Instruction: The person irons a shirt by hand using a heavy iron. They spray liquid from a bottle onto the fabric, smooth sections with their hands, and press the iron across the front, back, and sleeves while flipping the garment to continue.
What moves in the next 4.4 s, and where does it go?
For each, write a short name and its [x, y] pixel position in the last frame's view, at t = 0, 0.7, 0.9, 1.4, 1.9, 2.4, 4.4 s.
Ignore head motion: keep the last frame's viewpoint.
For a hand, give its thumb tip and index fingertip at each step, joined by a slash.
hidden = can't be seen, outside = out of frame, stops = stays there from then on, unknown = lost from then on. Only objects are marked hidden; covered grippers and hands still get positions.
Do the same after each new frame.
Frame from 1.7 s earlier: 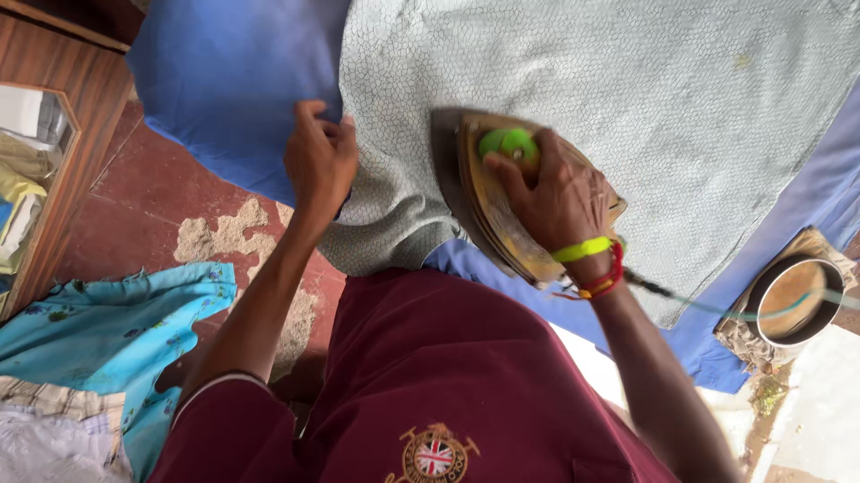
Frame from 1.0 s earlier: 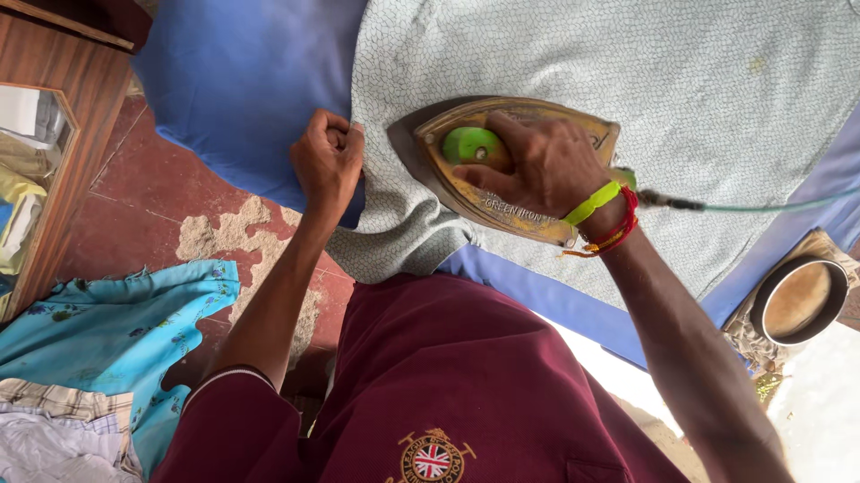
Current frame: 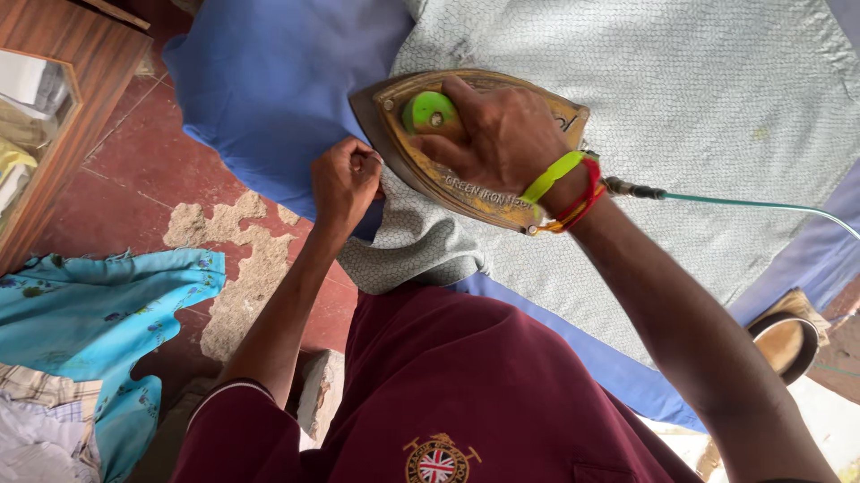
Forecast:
heavy brass iron with green and wood handle: [477, 148] [460, 134] [477, 144] [673, 285] [701, 313] [737, 286] [770, 26]
pale patterned short-sleeved shirt: [625, 114] [622, 130] [606, 130] [606, 130] [606, 130] [606, 130] [578, 139]
left hand: [373, 155]/[374, 161] [362, 134]/[363, 133] [342, 80]/[341, 81] [447, 115]/[421, 55] [433, 110]/[403, 50] [499, 114]/[483, 48] outside
right hand: [418, 143]/[441, 99] [433, 92]/[442, 58] [450, 108]/[461, 71] [671, 277]/[680, 247] [705, 303]/[724, 282] [767, 272]/[756, 279] outside

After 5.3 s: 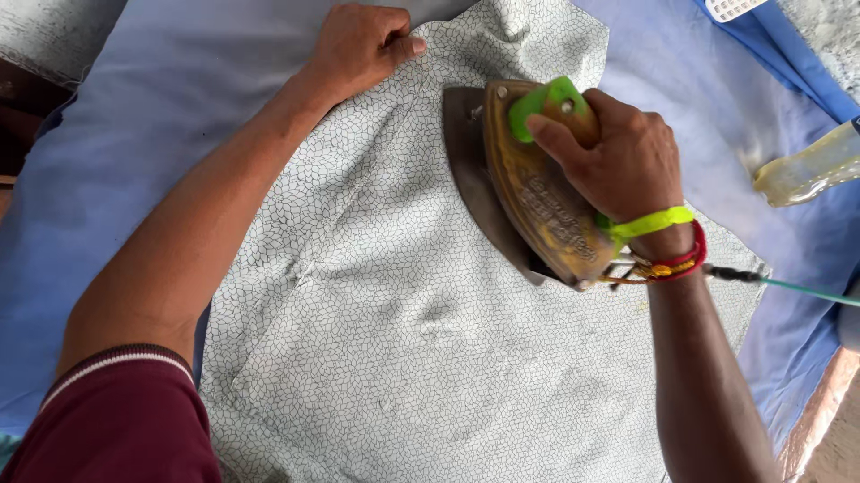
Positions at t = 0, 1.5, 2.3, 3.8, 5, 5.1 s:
heavy brass iron with green and wood handle: [540, 185] [592, 177] [610, 196] [720, 280] [668, 272] [656, 260]
left hand: [426, 46]/[391, 54] [590, 159]/[612, 134] [615, 194]/[641, 172] [766, 271]/[780, 259] [548, 136]/[575, 103] [557, 93]/[576, 66]
right hand: [532, 127]/[570, 132] [640, 260]/[677, 233] [701, 287]/[731, 257] [817, 449]/[799, 428] [689, 246]/[713, 227] [681, 230]/[704, 221]

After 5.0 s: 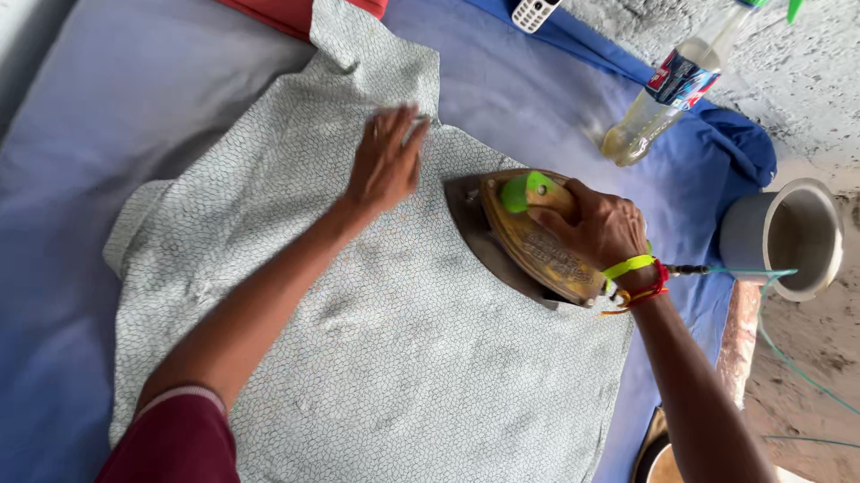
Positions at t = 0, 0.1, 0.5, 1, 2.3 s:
heavy brass iron with green and wood handle: [535, 239] [521, 230] [491, 198] [482, 187] [620, 290]
left hand: [420, 149]/[428, 118] [419, 114]/[426, 91] [408, 83]/[420, 73] [356, 171]/[334, 119] [341, 169]/[322, 117]
right hand: [540, 212]/[561, 194] [527, 199]/[551, 190] [491, 154]/[528, 165] [477, 156]/[497, 138] [651, 263]/[663, 262]

